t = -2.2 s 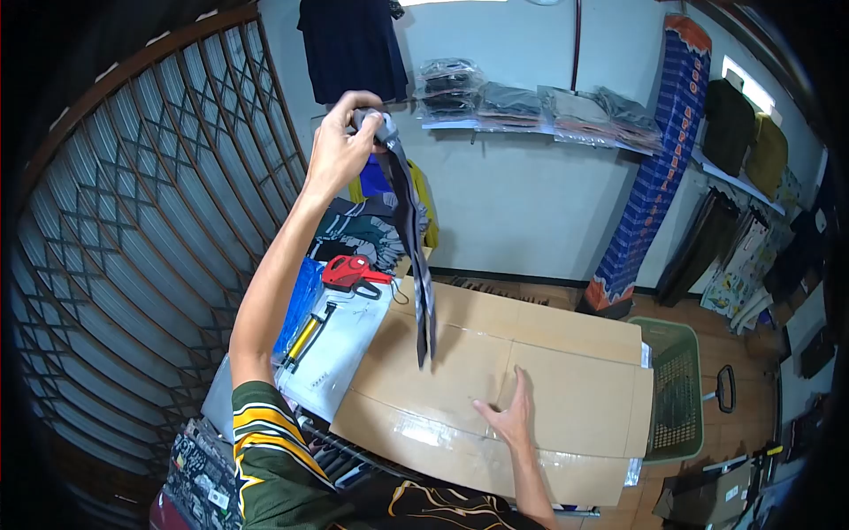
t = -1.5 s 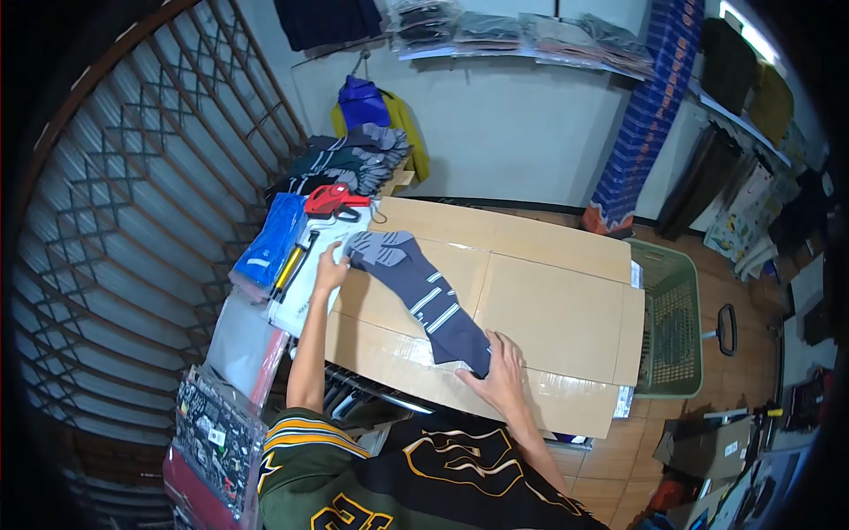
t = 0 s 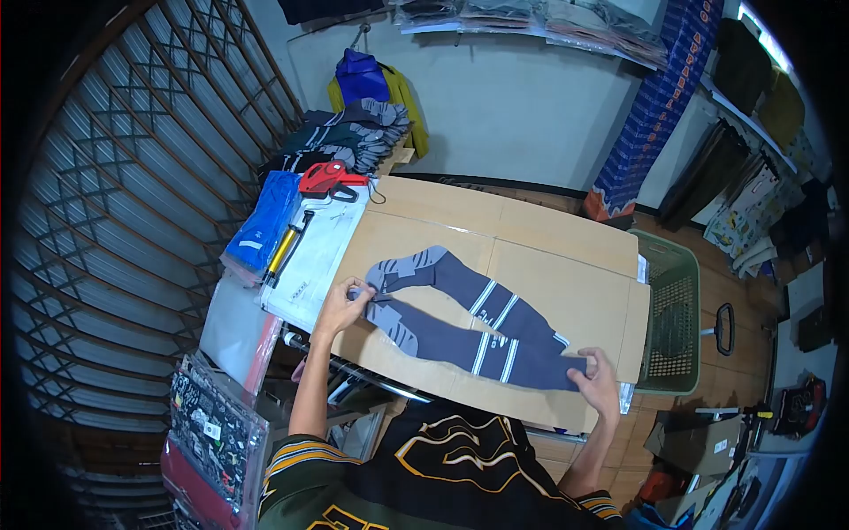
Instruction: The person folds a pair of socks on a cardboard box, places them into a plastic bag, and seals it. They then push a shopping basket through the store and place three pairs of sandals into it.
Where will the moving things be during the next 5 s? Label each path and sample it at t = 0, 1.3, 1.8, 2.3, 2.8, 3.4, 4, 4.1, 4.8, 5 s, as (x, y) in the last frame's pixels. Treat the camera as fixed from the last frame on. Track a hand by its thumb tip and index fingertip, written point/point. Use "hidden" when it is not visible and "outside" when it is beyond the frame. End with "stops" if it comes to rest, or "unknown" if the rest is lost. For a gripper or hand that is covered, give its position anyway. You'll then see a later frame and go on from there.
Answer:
pair of gray socks with white stripes: (467, 325) (461, 351) (455, 351) (455, 352) (461, 354) (448, 352) (443, 345) stops
left hand: (371, 296)/(364, 293) (363, 311)/(366, 287) (368, 303)/(349, 290) (363, 311)/(357, 308) (358, 304)/(352, 306) (363, 302)/(345, 297) (358, 298)/(339, 291) (365, 304)/(339, 291) (418, 335)/(375, 302) (414, 330)/(374, 298)
right hand: (571, 371)/(579, 356) (585, 385)/(582, 377) (570, 374)/(593, 354) (568, 376)/(585, 362) (563, 374)/(579, 365) (530, 378)/(562, 356) (527, 369)/(562, 347) (530, 371)/(567, 350) (493, 370)/(527, 343) (500, 369)/(532, 343)

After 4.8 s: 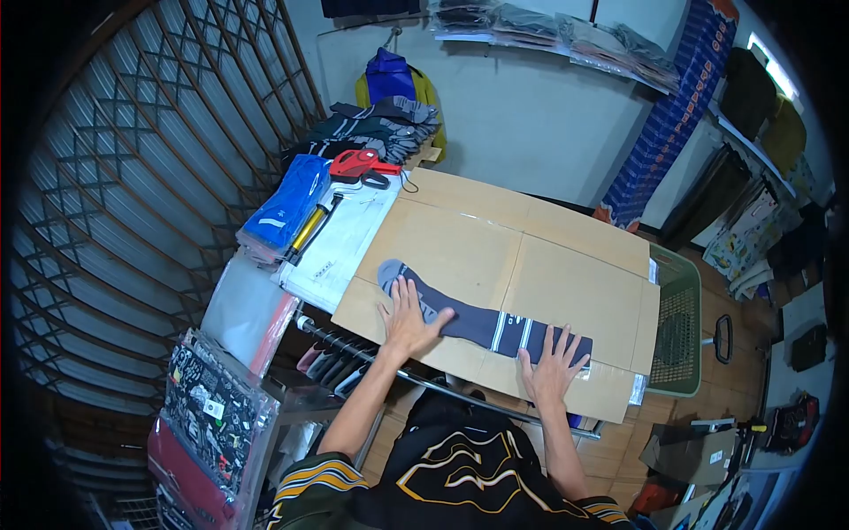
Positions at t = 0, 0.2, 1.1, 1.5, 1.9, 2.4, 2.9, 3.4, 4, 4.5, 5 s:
pair of gray socks with white stripes: (478, 325) (478, 325) (486, 324) (483, 323) (471, 318) (456, 313) (444, 310) (475, 310) (490, 325) (481, 322) (475, 321)
left hand: (452, 315)/(408, 281) (447, 310)/(407, 278) (522, 348)/(530, 331) (516, 357)/(532, 321) (509, 351)/(523, 314) (421, 313)/(406, 292) (421, 301)/(385, 283) (453, 316)/(452, 300) (467, 348)/(489, 298) (483, 364)/(484, 315) (490, 356)/(480, 320)
right hand: (522, 353)/(554, 328) (529, 352)/(559, 327) (575, 349)/(588, 344) (556, 330)/(570, 318) (518, 318)/(536, 303) (513, 314)/(531, 295) (480, 339)/(503, 303) (479, 333)/(504, 290) (496, 351)/(523, 311) (495, 353)/(506, 312) (496, 351)/(505, 315)

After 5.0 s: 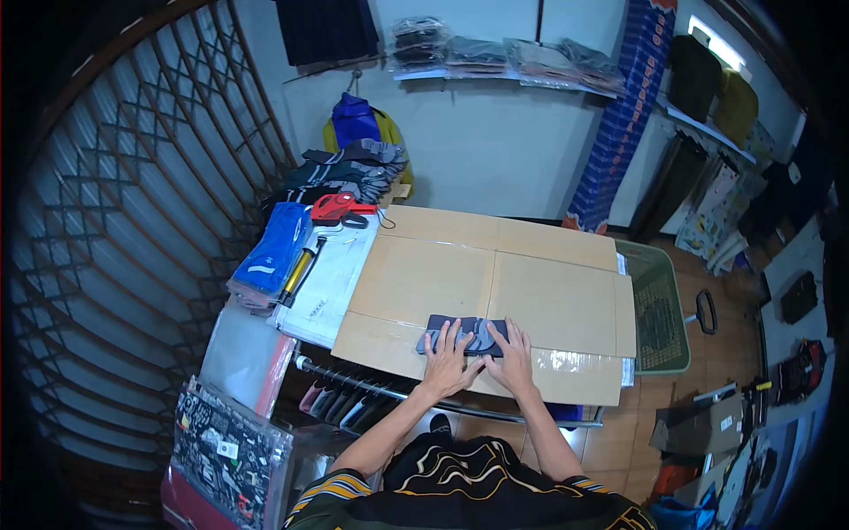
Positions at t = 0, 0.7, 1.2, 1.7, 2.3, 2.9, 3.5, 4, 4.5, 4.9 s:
clear plastic bag with white header: hidden hidden hidden hidden hidden hidden outside (392, 508) (443, 477) (442, 411)
left hand: (483, 363)/(469, 333) (465, 409)/(451, 390) outside/(395, 527) outside/(345, 528) (305, 473)/(305, 482) (303, 491)/(304, 492) outside (328, 517)/(325, 508) (400, 512)/(372, 478) (396, 456)/(391, 452)
right hand: (487, 358)/(490, 324) (490, 366)/(506, 332) (458, 470)/(458, 441) outside outside/(463, 520) outside/(424, 524) outside/(380, 529) (445, 502)/(440, 492) (499, 437)/(492, 431) (547, 359)/(522, 360)

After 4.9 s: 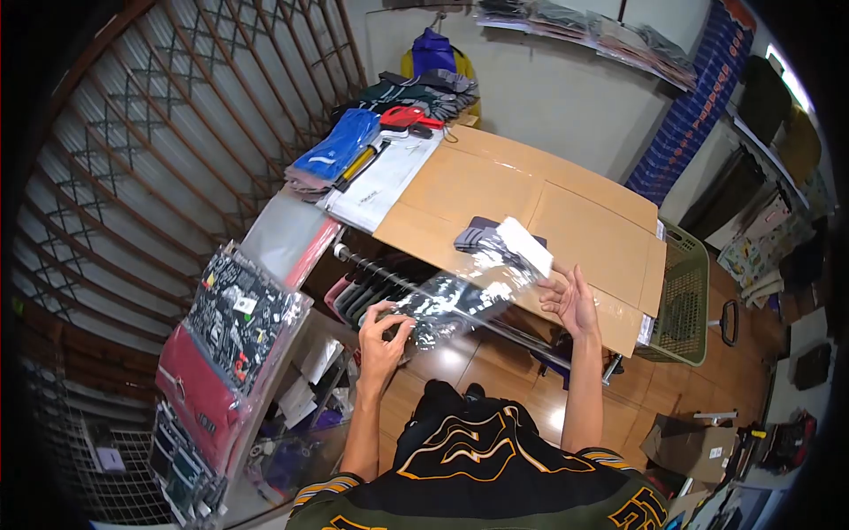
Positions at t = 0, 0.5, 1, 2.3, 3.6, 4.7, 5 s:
pair of gray socks with white stripes: (494, 241) (493, 239) (553, 246) (534, 252) (530, 244) (518, 218) (514, 232)
clear plastic bag with white header: (467, 288) (427, 222) (475, 190) (511, 178) (501, 164) (504, 173) (515, 184)
left hand: (411, 324)/(407, 319) (425, 256)/(422, 255) (474, 228)/(471, 224) (508, 219)/(512, 212) (506, 211)/(507, 207) (500, 230)/(491, 189) (493, 241)/(492, 202)
right hand: (575, 268)/(551, 268) (501, 250)/(504, 217) (543, 253)/(569, 238) (524, 251)/(544, 225) (513, 235)/(526, 214) (506, 239)/(525, 215) (496, 262)/(517, 235)

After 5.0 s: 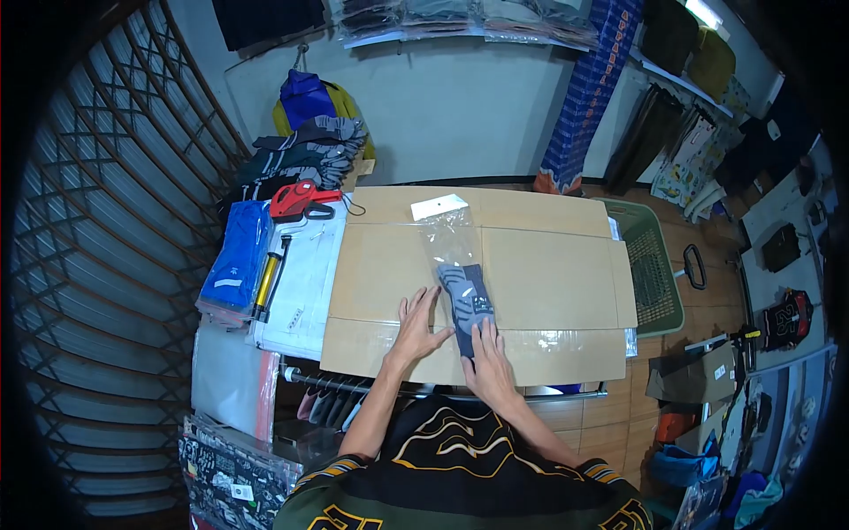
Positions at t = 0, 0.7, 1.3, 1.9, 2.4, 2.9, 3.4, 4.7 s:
pair of gray socks with white stripes: (468, 306) (463, 283) (460, 273) (456, 263) (456, 263) (454, 264) (461, 267) (464, 271)
right hand: (465, 360)/(478, 324) (466, 343)/(471, 307) (465, 339)/(468, 306) (461, 333)/(463, 303) (489, 299)/(500, 295) (494, 300)/(495, 295) (494, 306)/(491, 302) (492, 295)/(498, 308)

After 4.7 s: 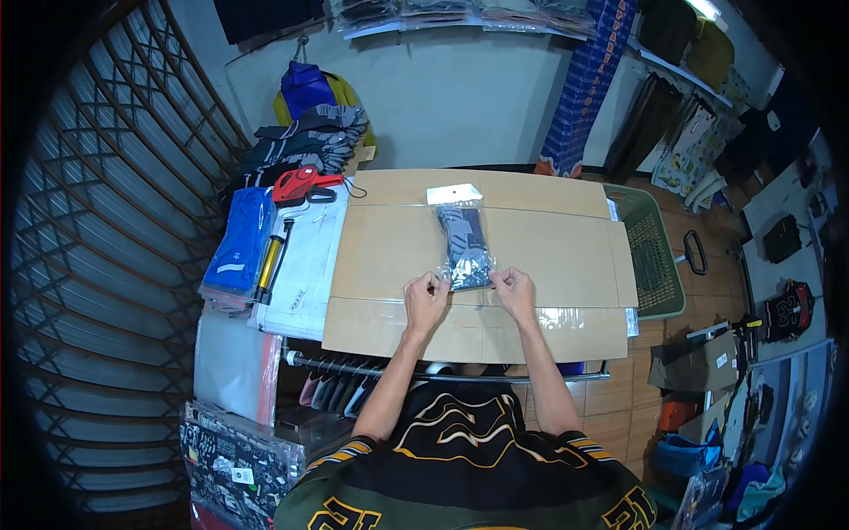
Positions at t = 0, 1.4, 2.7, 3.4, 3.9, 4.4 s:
pair of gray socks with white stripes: (464, 248) (485, 304) (471, 296) (473, 298) (472, 303) (436, 401)
clear plastic bag with white header: (462, 238) (487, 316) (481, 312) (482, 311) (482, 315) (442, 402)
left hand: (445, 280)/(438, 289) (455, 276)/(449, 268) (415, 274)/(410, 268) (433, 272)/(432, 267) (443, 280)/(435, 281) (407, 407)/(399, 405)
right hand: (492, 272)/(498, 285) (482, 265)/(501, 245) (448, 302)/(455, 272) (449, 302)/(455, 273) (450, 312)/(462, 267) (420, 394)/(409, 331)

